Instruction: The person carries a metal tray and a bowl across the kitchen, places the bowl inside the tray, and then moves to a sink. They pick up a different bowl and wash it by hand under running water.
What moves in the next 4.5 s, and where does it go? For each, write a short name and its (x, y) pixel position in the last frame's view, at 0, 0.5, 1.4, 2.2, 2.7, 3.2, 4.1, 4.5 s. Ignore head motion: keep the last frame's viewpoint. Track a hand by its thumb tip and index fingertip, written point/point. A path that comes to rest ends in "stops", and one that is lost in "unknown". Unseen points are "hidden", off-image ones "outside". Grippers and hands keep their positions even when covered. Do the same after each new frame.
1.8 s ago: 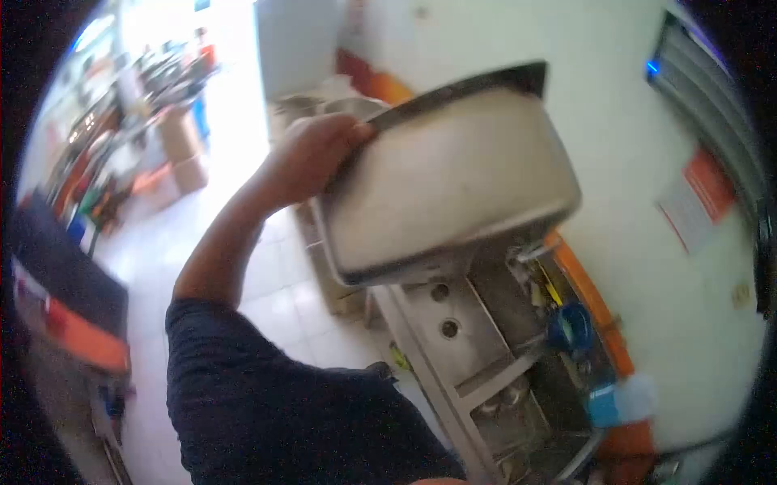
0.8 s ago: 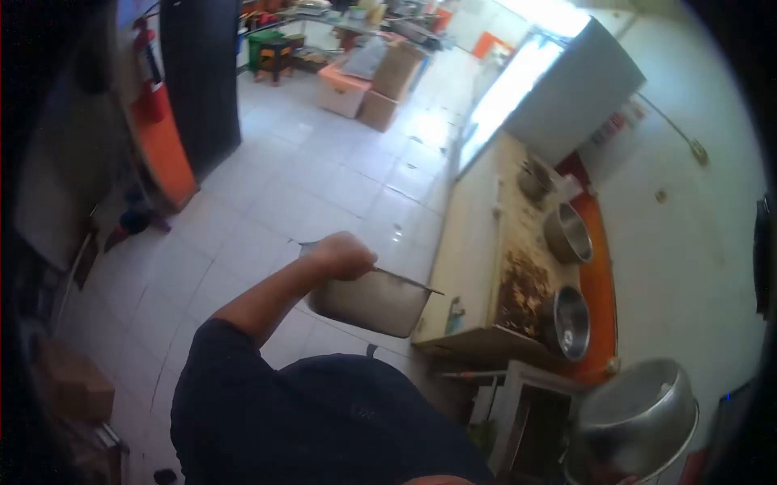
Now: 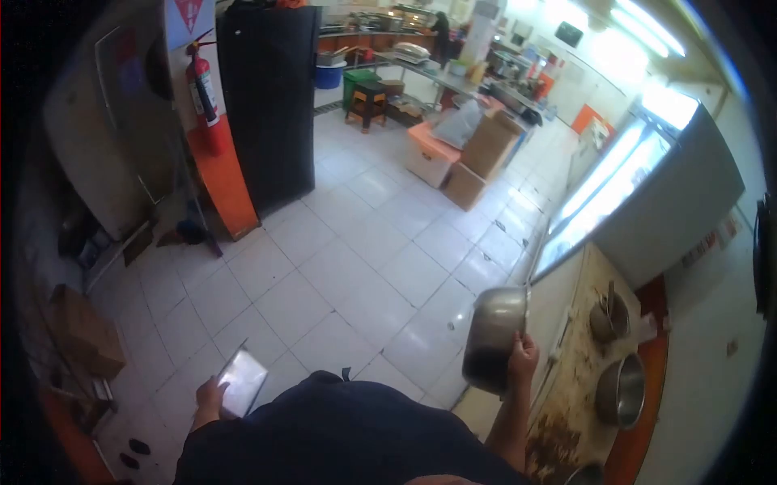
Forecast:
rectangular steel tray: (240, 381) (244, 340) (304, 172) (357, 120) (368, 75) (366, 70) (384, 61) (381, 68)
deep shiny steel bowl: (498, 339) (441, 299) (440, 173) (460, 137) (434, 59) (422, 53) (425, 40) (411, 45)
left hand: (228, 384)/(217, 380) (233, 343)/(223, 345) (296, 154)/(293, 160) (349, 101)/(346, 105) (371, 61)/(364, 59) (376, 61)/(374, 57) (391, 54)/(388, 52) (390, 66)/(389, 66)
right hand: (517, 331)/(513, 333) (450, 297)/(455, 303) (449, 165)/(453, 171) (465, 135)/(469, 136) (443, 53)/(445, 56) (434, 49)/(434, 51) (439, 35)/(439, 36) (425, 38)/(424, 39)

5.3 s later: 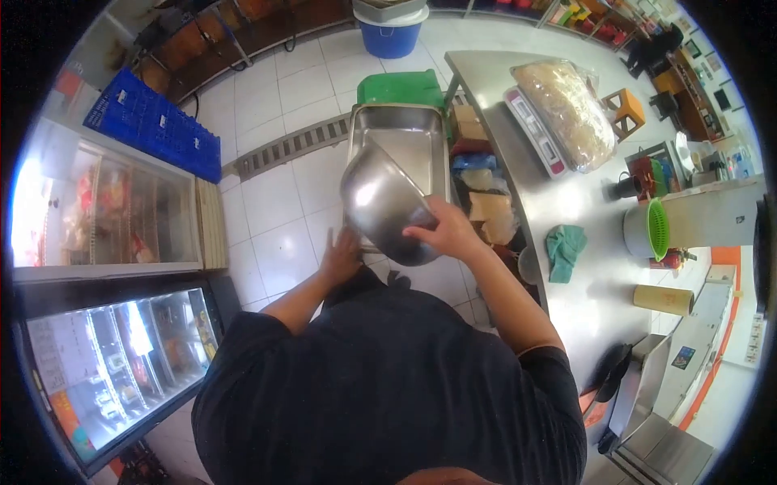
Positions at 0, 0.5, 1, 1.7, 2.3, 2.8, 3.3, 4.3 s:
deep shiny steel bowl: (391, 201) (405, 188) (402, 173) (402, 178) (402, 178) (402, 178) hidden hidden
left hand: (360, 260)/(358, 235) (302, 287)/(294, 271) (317, 279)/(312, 266) (326, 267)/(320, 254) (322, 240)/(322, 229) (352, 231)/(357, 222) (425, 357)/(437, 347) outside
right hand: (409, 231)/(422, 204) (411, 226)/(412, 212) (421, 223)/(417, 217) (451, 253)/(456, 235) (446, 364)/(448, 365) (335, 395)/(343, 394) (285, 446)/(289, 445) (209, 450)/(208, 445)

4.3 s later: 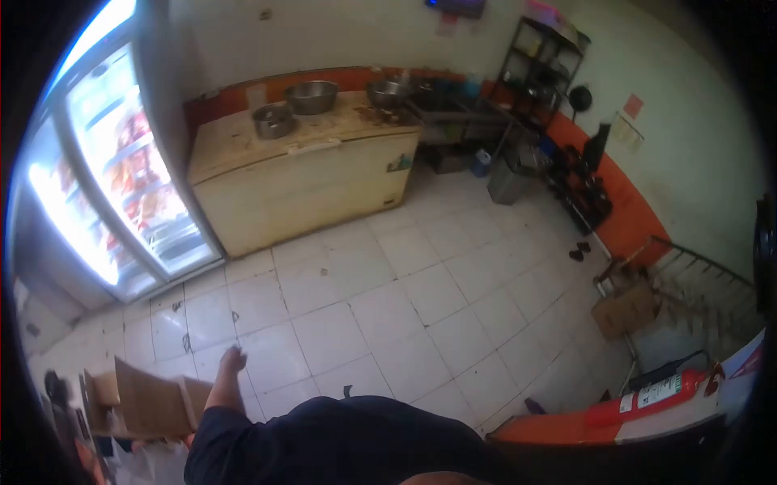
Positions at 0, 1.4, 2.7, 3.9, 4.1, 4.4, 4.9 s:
wide dented steel bowl: (388, 93) (388, 93) (403, 93) (424, 97) stops
left hand: (245, 354)/(238, 351) (407, 143)/(406, 146) (416, 102)/(412, 105) (439, 102)/(438, 104) (439, 107)/(436, 109) (438, 100)/(433, 102) (435, 96)/(428, 95)
right hand: (464, 426)/(466, 428) (478, 226)/(477, 231) (481, 118)/(480, 119) (416, 96)/(417, 98) (423, 98)/(422, 98) (434, 96)/(432, 96) (425, 102)/(424, 105)

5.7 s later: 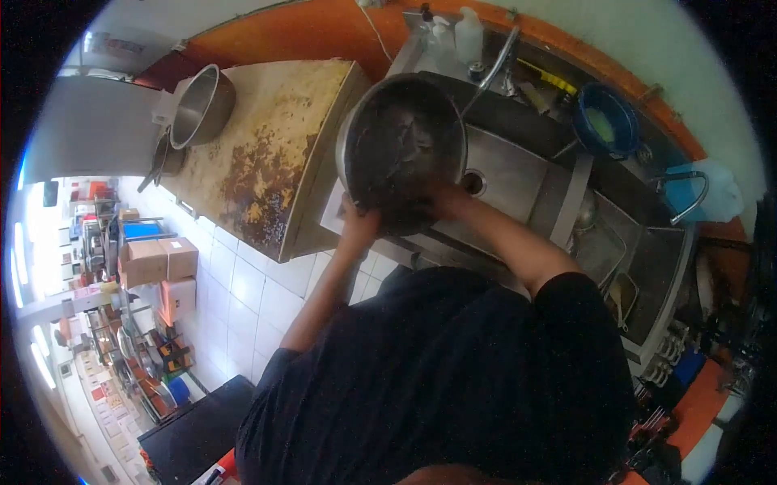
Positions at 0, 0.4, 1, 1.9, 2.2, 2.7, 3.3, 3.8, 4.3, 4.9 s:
wide dented steel bowl: (402, 153) (408, 151) (391, 131) (364, 126) (372, 121) (373, 119) (410, 131) (499, 165) (519, 171) (545, 177)
left hand: (375, 204)/(361, 183) (382, 205)/(361, 182) (389, 187)/(372, 176) (368, 189)/(352, 176) (373, 187)/(361, 174) (376, 184)/(365, 173) (401, 199)/(397, 189) (430, 177)/(432, 179) (452, 163)/(455, 179) (502, 191)/(503, 191)
right hand: (423, 187)/(422, 167) (434, 197)/(431, 179) (453, 169)/(450, 165) (445, 145)/(437, 148) (451, 139)/(443, 142) (455, 140)/(446, 143) (473, 158)/(475, 148) (552, 194)/(554, 183) (566, 198)/(574, 189) (551, 211)/(565, 227)

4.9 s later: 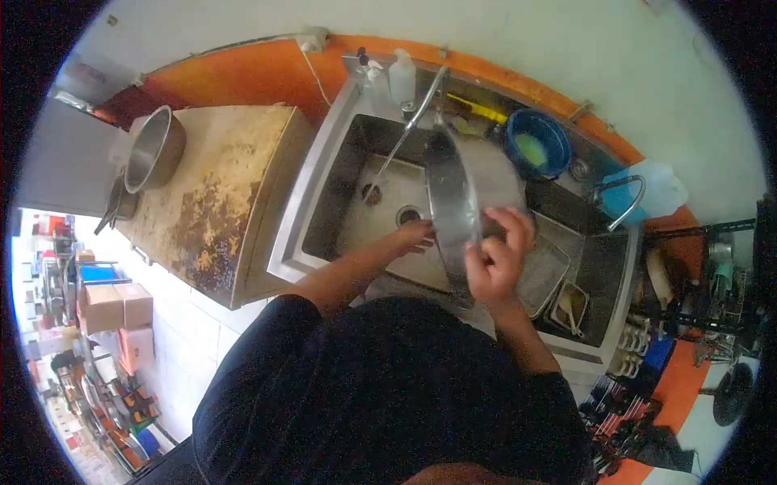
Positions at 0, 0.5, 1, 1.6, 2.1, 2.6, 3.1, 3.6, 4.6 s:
wide dented steel bowl: (474, 209) (437, 212) (424, 214) (434, 226) (437, 230) (471, 232) (484, 259) (482, 263) (476, 257)
dish sponge with dark scouring pad: (466, 126) (466, 126) (466, 125) (553, 127) (528, 148) (504, 170) (483, 191) (461, 200) (466, 188)
left hand: (437, 225)/(438, 225) (380, 249)/(384, 236) (379, 253)/(377, 245) (382, 243)/(379, 237) (381, 239)/(381, 232) (416, 244)/(415, 238) (427, 269)/(420, 255) (424, 271)/(415, 253) (421, 270)/(408, 249)
right hand: (474, 242)/(490, 254) (499, 184)/(507, 185) (465, 135)/(474, 128) (545, 130)/(554, 128) (536, 140)/(537, 139) (504, 157)/(506, 153) (470, 190)/(466, 167) (459, 194)/(456, 175) (452, 181)/(472, 153)

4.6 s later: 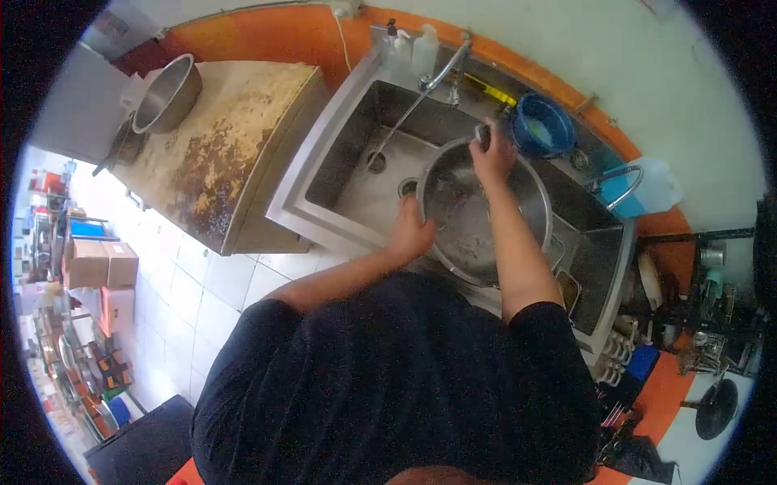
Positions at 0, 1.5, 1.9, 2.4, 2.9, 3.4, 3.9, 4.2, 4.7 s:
wide dented steel bowl: (484, 210) (481, 206) (480, 204) (474, 213) (468, 211) (474, 207) (470, 206) (478, 217) (489, 220)
dish sponge with dark scouring pad: (482, 136) (448, 190) (429, 192) (426, 210) (420, 214) (478, 211) (478, 211) (466, 211) (455, 182)
left hand: (429, 217)/(417, 196) (424, 210)/(417, 194) (426, 218)/(417, 206) (416, 226)/(409, 214) (411, 225)/(406, 210) (420, 225)/(410, 211) (416, 224)/(407, 209) (419, 230)/(410, 213) (430, 235)/(416, 217)
right hand: (466, 137)/(486, 115) (444, 189)/(455, 173) (432, 181)/(427, 182) (422, 205)/(424, 199) (415, 219)/(413, 197) (420, 193)/(414, 177) (417, 199)/(411, 181) (458, 211)/(457, 194) (443, 180)/(448, 181)

